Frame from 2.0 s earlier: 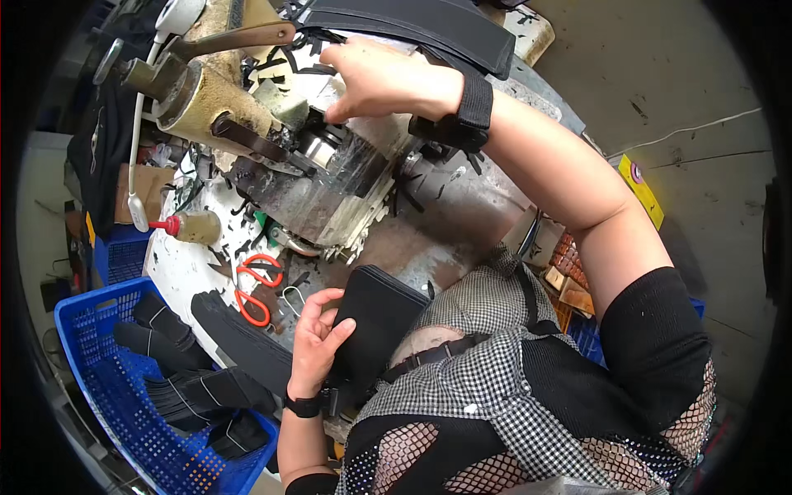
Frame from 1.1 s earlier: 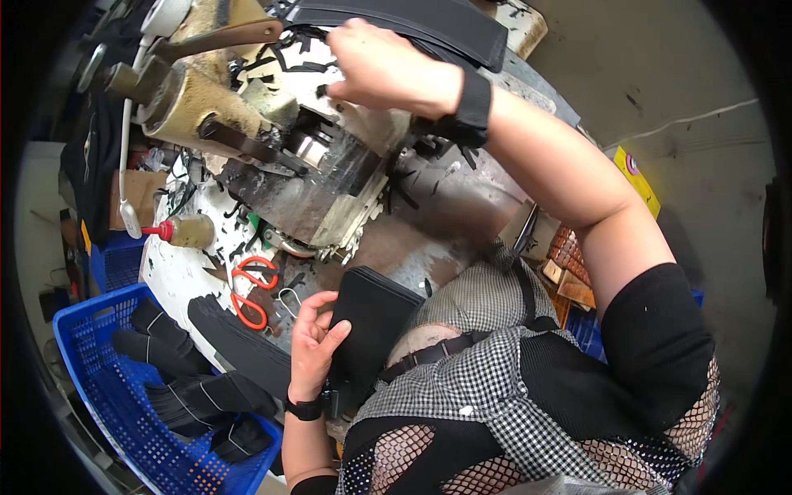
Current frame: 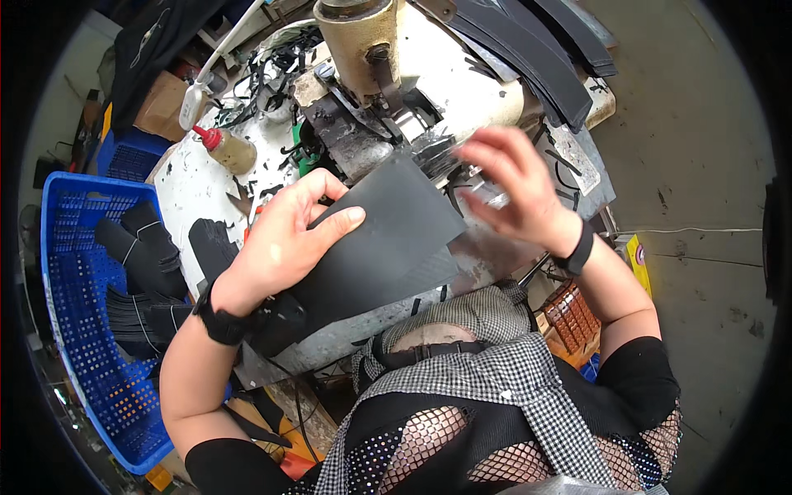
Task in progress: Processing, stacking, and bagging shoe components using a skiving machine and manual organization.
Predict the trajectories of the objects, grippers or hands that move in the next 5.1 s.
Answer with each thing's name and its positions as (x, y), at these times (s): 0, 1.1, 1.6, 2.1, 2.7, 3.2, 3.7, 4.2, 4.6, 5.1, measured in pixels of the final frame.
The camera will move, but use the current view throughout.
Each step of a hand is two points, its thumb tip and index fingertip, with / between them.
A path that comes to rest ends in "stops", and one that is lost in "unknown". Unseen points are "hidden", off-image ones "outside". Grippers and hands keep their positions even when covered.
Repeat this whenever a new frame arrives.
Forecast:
stack of black leather pieces: (365, 254) (366, 236) (363, 235) (356, 226) (356, 233) (356, 223) (351, 230) (357, 230) (354, 224) (348, 234)
black leather piece: (377, 229) (527, 44) (516, 49) (516, 49) hidden hidden hidden hidden hidden hidden
black leather piece: hidden hidden hidden (362, 206) (469, 116) (514, 62) hidden hidden hidden hidden
black leather piece: hidden hidden hidden hidden hidden (365, 208) (522, 62) hidden hidden hidden
black leather piece: hidden hidden hidden hidden hidden hidden hidden (462, 123) (519, 47) hidden
left hand: (357, 208)/(348, 206) (353, 220)/(350, 199) (355, 211)/(351, 200) (351, 199)/(348, 189) (354, 203)/(353, 178) (350, 186)/(347, 183) (345, 205)/(344, 193) (355, 202)/(352, 185) (347, 198)/(346, 195) (341, 217)/(342, 197)
right hand: (478, 185)/(461, 154) (598, 85)/(594, 75) (585, 77)/(599, 63) (465, 177)/(454, 146) (569, 93)/(556, 72) (493, 165)/(484, 114) (596, 68)/(595, 64) (547, 109)/(530, 88) (576, 69)/(584, 41) (587, 74)/(583, 61)

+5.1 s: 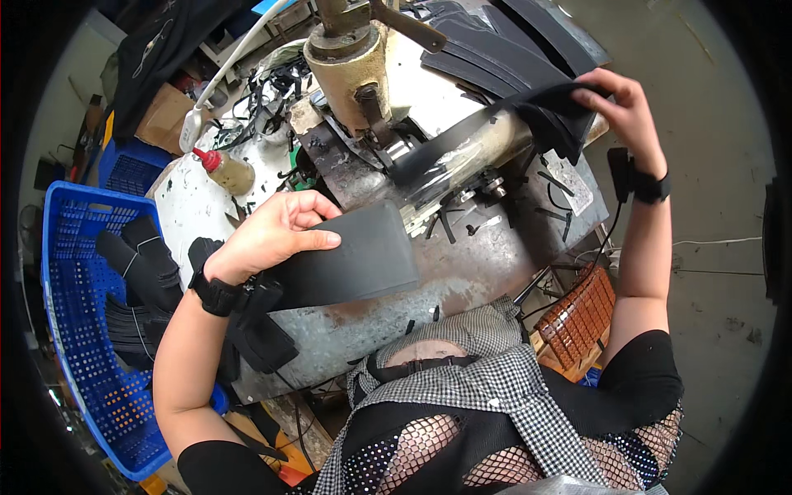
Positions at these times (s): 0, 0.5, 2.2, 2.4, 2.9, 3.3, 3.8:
stack of black leather pieces: (344, 260) (359, 258) (352, 263) (354, 256) (371, 226) (551, 104) (513, 76)
black leather piece: (495, 114) (519, 74) hidden hidden hidden hidden hidden
left hand: (337, 243)/(338, 224) (355, 218)/(351, 212) (343, 243)/(344, 242) (346, 236)/(348, 237) (348, 217)/(336, 202) (352, 223)/(342, 217) (510, 220)/(508, 213)
right hand: (580, 99)/(576, 85) (503, 180)/(479, 149) outside outside (464, 213)/(446, 187) (600, 106)/(597, 93) (569, 84)/(569, 83)

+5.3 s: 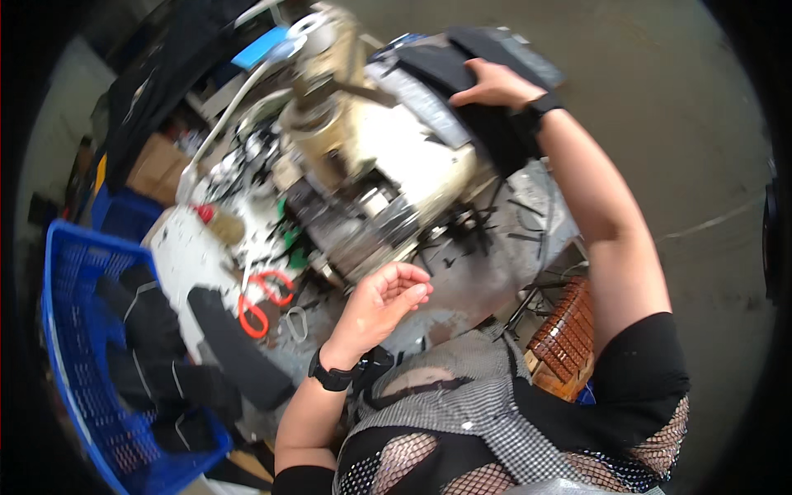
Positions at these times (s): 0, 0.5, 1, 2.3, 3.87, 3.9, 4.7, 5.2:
thick stack of black leather pieces: (235, 346) (229, 346) (232, 351) (357, 348) (317, 380) (317, 383) (313, 420) (386, 366)
left hand: (419, 289)/(423, 280) (268, 350)/(217, 352) (266, 350)/(217, 346) (367, 333)/(352, 312) (329, 295)/(300, 240) (329, 297)/(301, 241) (375, 333)/(361, 282) (385, 322)/(403, 273)
right hand: (457, 101)/(471, 65) (437, 183)/(434, 149) (402, 273)/(391, 249) (419, 314)/(416, 298) (418, 329)/(401, 298) (419, 331)/(401, 303) (388, 339)/(390, 353) (402, 307)/(403, 332)

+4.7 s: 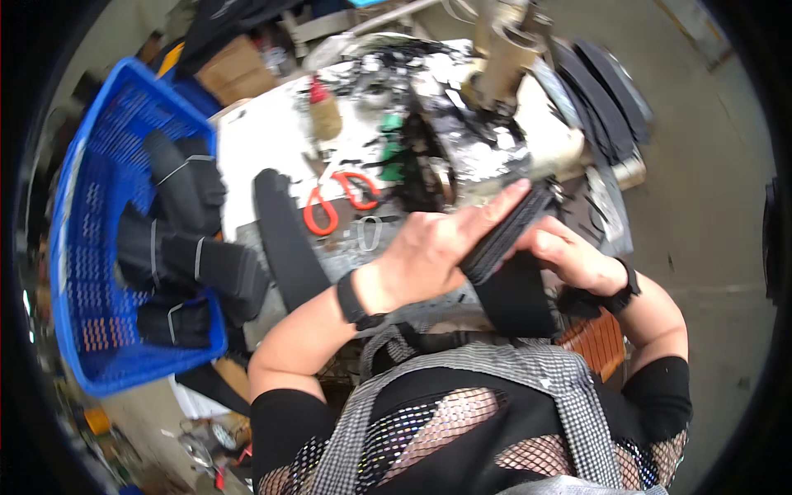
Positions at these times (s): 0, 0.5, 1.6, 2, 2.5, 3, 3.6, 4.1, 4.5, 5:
thick stack of black leather pieces: (510, 260) (517, 271) (563, 237) (515, 252) (539, 240) (575, 230) (522, 260) (563, 249) (560, 260) (532, 263)
left hand: (488, 246)/(518, 179) (480, 250)/(524, 202) (504, 233)/(504, 178) (444, 192)/(454, 192) (502, 243)/(512, 188) (484, 186)/(496, 189) (440, 192)/(450, 190) (531, 235)/(534, 186) (531, 242)/(530, 200) (471, 201)/(489, 216)
right hand: (529, 237)/(498, 269) (509, 235)/(496, 263) (574, 213)/(562, 227) (524, 213)/(520, 247) (548, 235)/(545, 255) (575, 181)/(575, 210) (523, 211)/(526, 239) (557, 205)/(562, 240) (556, 210)/(552, 253) (535, 222)/(528, 243)

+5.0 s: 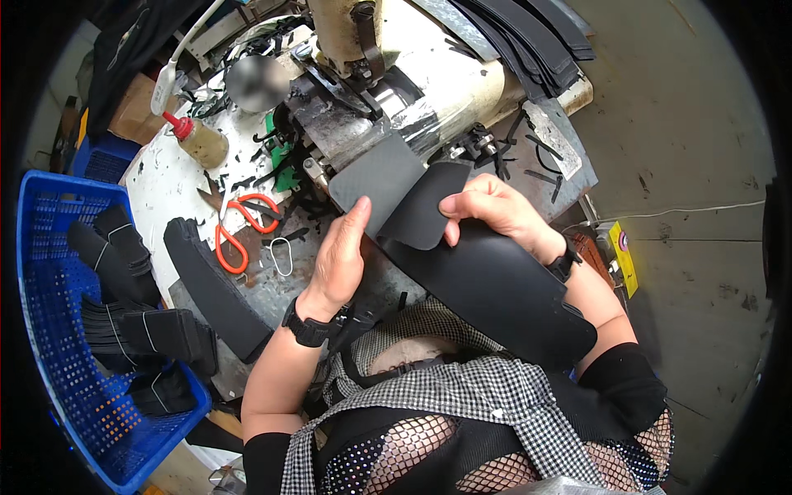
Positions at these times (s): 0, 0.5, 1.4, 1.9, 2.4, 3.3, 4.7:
thick stack of black leather pieces: (460, 254) (484, 235) (482, 236) (519, 174) (534, 144) (338, 228) (358, 211)
black leather piece: hidden hidden hidden hidden hidden (341, 211) (370, 169)
left hand: (361, 198)/(394, 204) (342, 180)/(361, 176) (315, 181)/(343, 188) (252, 106)/(254, 92) (287, 119)/(281, 121) (320, 190)/(317, 202) (336, 156)/(332, 164)
right hand: (449, 203)/(445, 232) (446, 145)/(440, 180) (424, 153)/(441, 185) (533, 166)/(549, 200) (549, 142)/(551, 174) (427, 192)/(405, 176) (472, 144)/(446, 111)

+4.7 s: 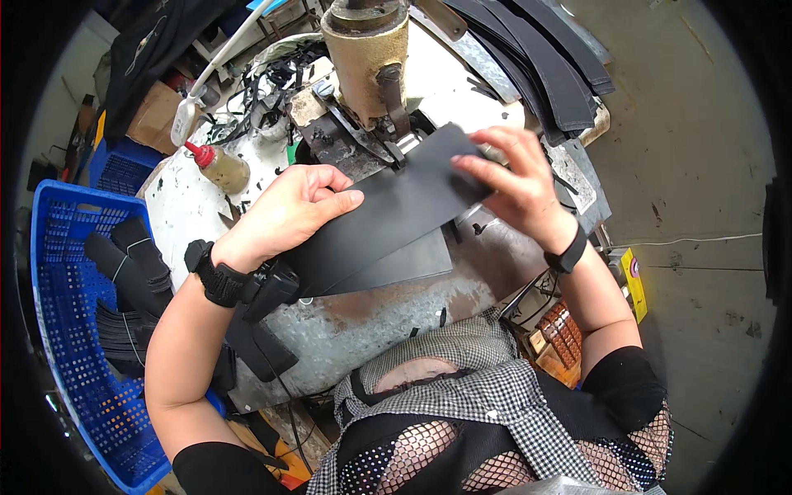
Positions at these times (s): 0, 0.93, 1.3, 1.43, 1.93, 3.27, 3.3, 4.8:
thick stack of black leather pieces: (377, 254) (376, 257) (352, 252) (351, 249) (357, 253) (415, 187) (433, 172) hidden
black leather piece: hidden (394, 206) (539, 74) (551, 55) hidden hidden hidden hidden
black leather piece: hidden hidden hidden (355, 236) (475, 137) (535, 63) (535, 63) hidden
left hand: (357, 201)/(352, 206) (357, 203)/(352, 202) (339, 229)/(339, 215) (337, 223)/(336, 216) (344, 239)/(342, 213) (359, 200)/(345, 187) (355, 202)/(341, 189) (552, 99)/(531, 68)
right hand: (488, 187)/(464, 158) (495, 182)/(476, 152) (596, 100)/(595, 88) (596, 90)/(603, 81) (567, 120)/(559, 97) (521, 163)/(505, 141) (535, 153)/(521, 130) (538, 101)/(564, 53)

